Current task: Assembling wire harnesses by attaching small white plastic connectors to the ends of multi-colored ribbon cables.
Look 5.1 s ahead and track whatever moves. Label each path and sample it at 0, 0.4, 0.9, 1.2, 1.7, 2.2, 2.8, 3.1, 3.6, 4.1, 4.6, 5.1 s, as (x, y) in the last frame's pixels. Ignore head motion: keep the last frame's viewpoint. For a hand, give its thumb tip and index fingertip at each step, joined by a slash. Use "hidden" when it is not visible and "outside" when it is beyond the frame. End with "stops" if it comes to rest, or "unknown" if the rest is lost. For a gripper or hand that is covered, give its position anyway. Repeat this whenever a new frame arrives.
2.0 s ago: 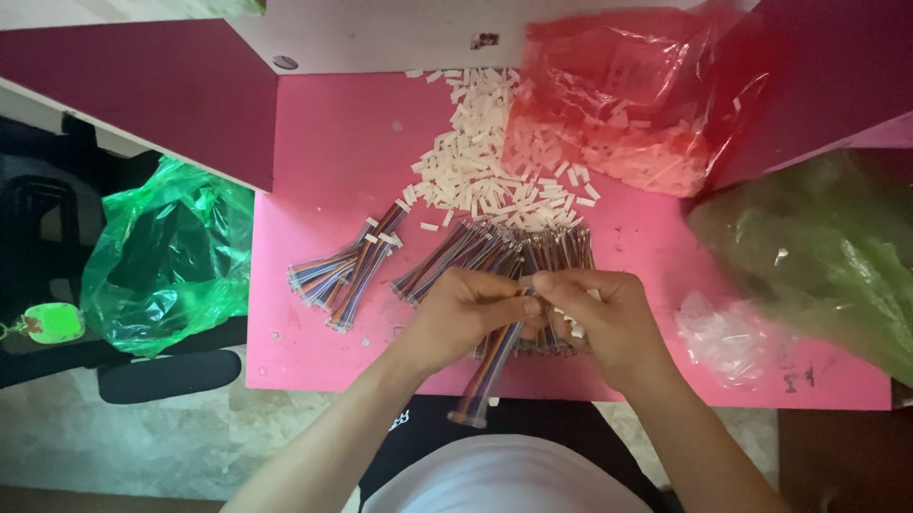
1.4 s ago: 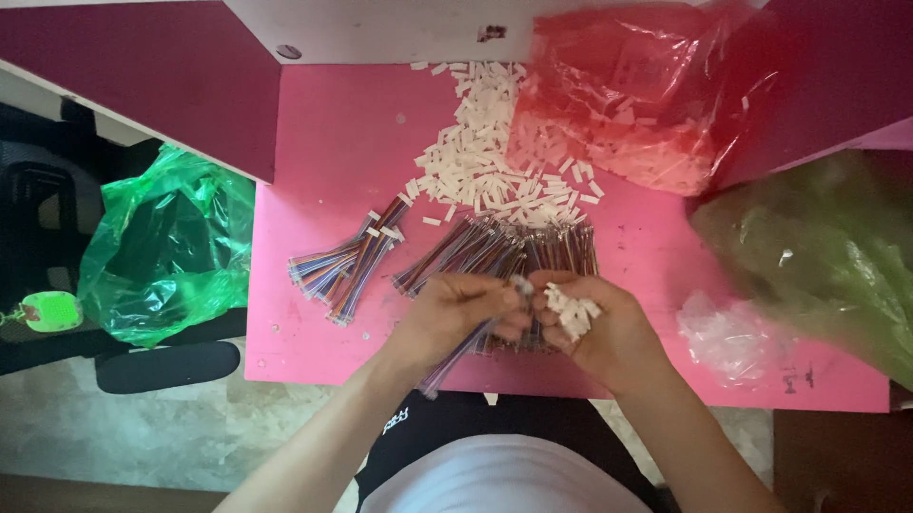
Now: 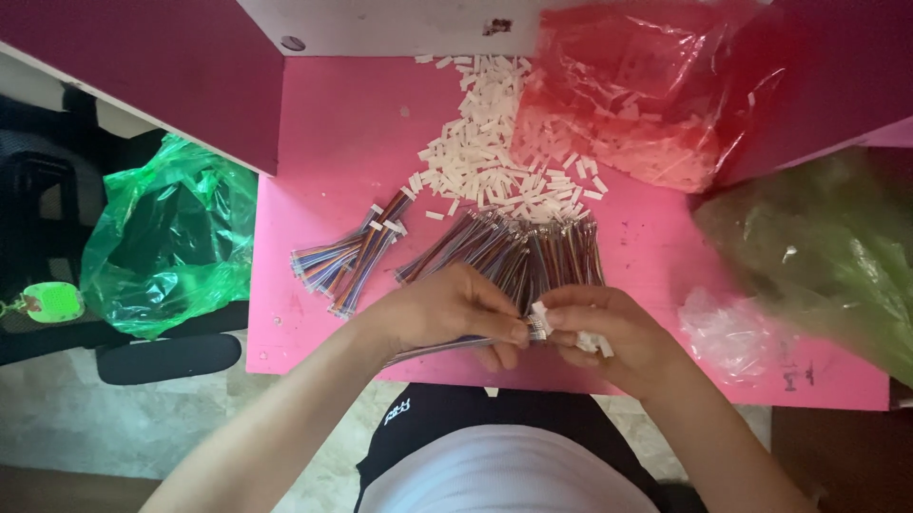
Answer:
multi-colored ribbon cable: (456, 342) (454, 340) (456, 341) (457, 340) (458, 338) (463, 325) (464, 327) (470, 324) (465, 327) (464, 319) (398, 274) (391, 266)
handful of white plastic connectors: (592, 342) (595, 347) (595, 342) (597, 339) (593, 337) (576, 312) (570, 316) (578, 308) (570, 319) (567, 335) hidden hidden
small white plastic connector: (542, 316) (543, 325) (540, 322) (541, 320) (539, 320) (532, 304) (530, 311) (533, 301) (527, 310) (526, 305) (429, 239) (410, 223)
left hand: (520, 331)/(521, 339) (520, 333)/(519, 343) (523, 330)/(519, 341) (524, 331)/(523, 341) (521, 330)/(519, 340) (523, 320)/(516, 335) (517, 323)/(504, 341) (520, 318)/(504, 333) (514, 319)/(499, 322) (502, 318)/(488, 326) (432, 257)/(426, 265) (449, 257)/(444, 240)
right hand: (557, 315)/(543, 311) (556, 325)/(538, 314) (552, 324)/(537, 313) (553, 318)/(541, 309) (551, 320)/(542, 314) (534, 312)/(533, 308) (532, 318)/(527, 307) (534, 306)/(526, 302) (533, 313)/(525, 308) (530, 307)/(522, 305) (601, 275)/(596, 289) (613, 318)/(623, 319)

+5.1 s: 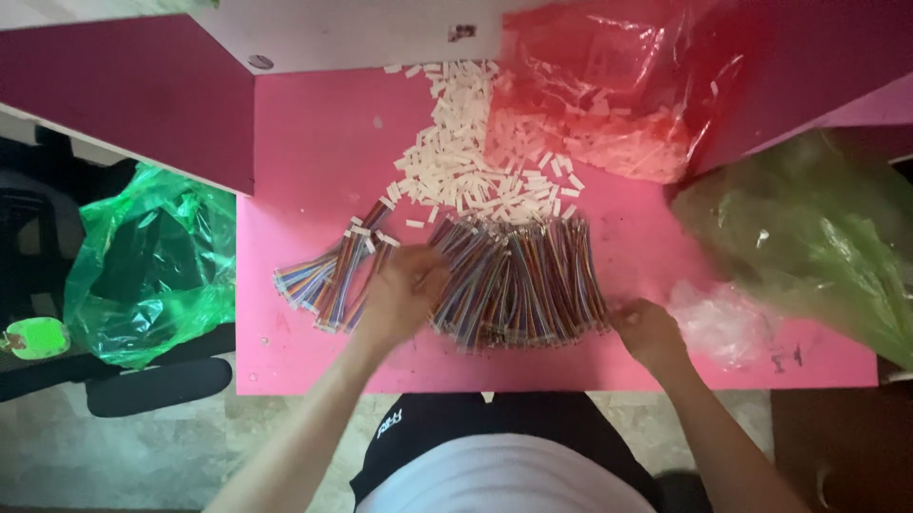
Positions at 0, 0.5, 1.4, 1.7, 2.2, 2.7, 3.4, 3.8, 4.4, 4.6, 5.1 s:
multi-colored ribbon cable: hidden hidden (533, 257) (527, 256) (500, 273) (509, 342) (502, 350) (504, 364) (484, 347) (480, 346) (466, 359)
handful of white plastic connectors: hidden hidden hidden (582, 324) (577, 338) (595, 316) (593, 312) (570, 304) (579, 319) (576, 319) (577, 331)
left hand: (438, 269)/(433, 252) (512, 298)/(512, 288) (544, 311)/(561, 306) (537, 295)/(552, 291) (488, 234)/(506, 237) (539, 308)/(542, 315) (530, 313)/(540, 316) (536, 306)/(549, 320) (519, 289)/(533, 296) (519, 292)/(531, 296) (516, 324)/(527, 330)
right hand: (606, 319)/(616, 320) (605, 313)/(614, 308) (561, 314)/(557, 324) (546, 316)/(550, 331) (534, 339)/(539, 352) (568, 267)/(559, 296) (560, 263)/(555, 293) (539, 269)/(523, 276) (557, 262)/(529, 288) (559, 261)/(526, 281) (549, 284)/(537, 290)

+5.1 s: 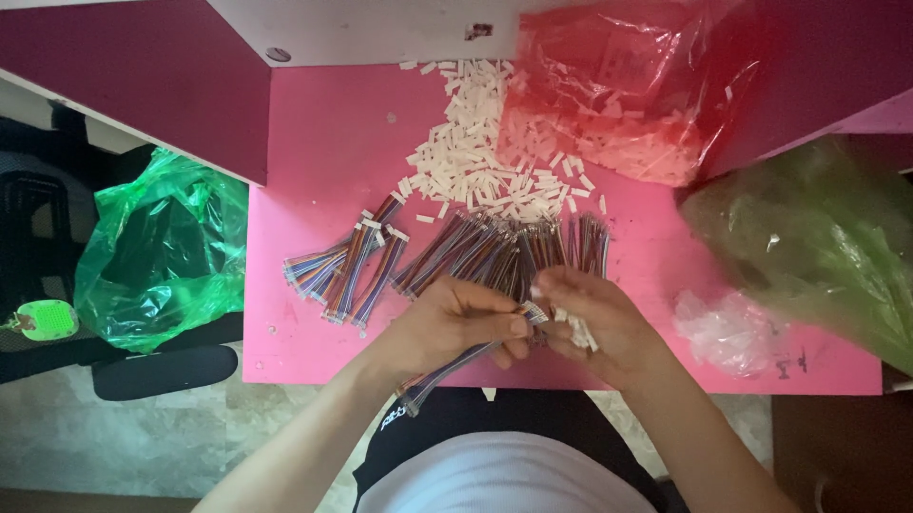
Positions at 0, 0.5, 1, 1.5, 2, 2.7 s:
multi-colored ribbon cable: (465, 355) (460, 358) (442, 346) stops
handful of white plastic connectors: (576, 329) (570, 344) (592, 343) (596, 344) stops
left hand: (516, 321)/(527, 327) (524, 335)/(532, 344) (514, 335)/(510, 346) (514, 335)/(512, 345) (511, 346)/(512, 355) (514, 343)/(516, 354)
right hand: (549, 282)/(538, 288) (537, 303)/(522, 311) (548, 321)/(529, 314) (551, 320)/(534, 316) (552, 332)/(535, 328) (550, 329)/(535, 320)

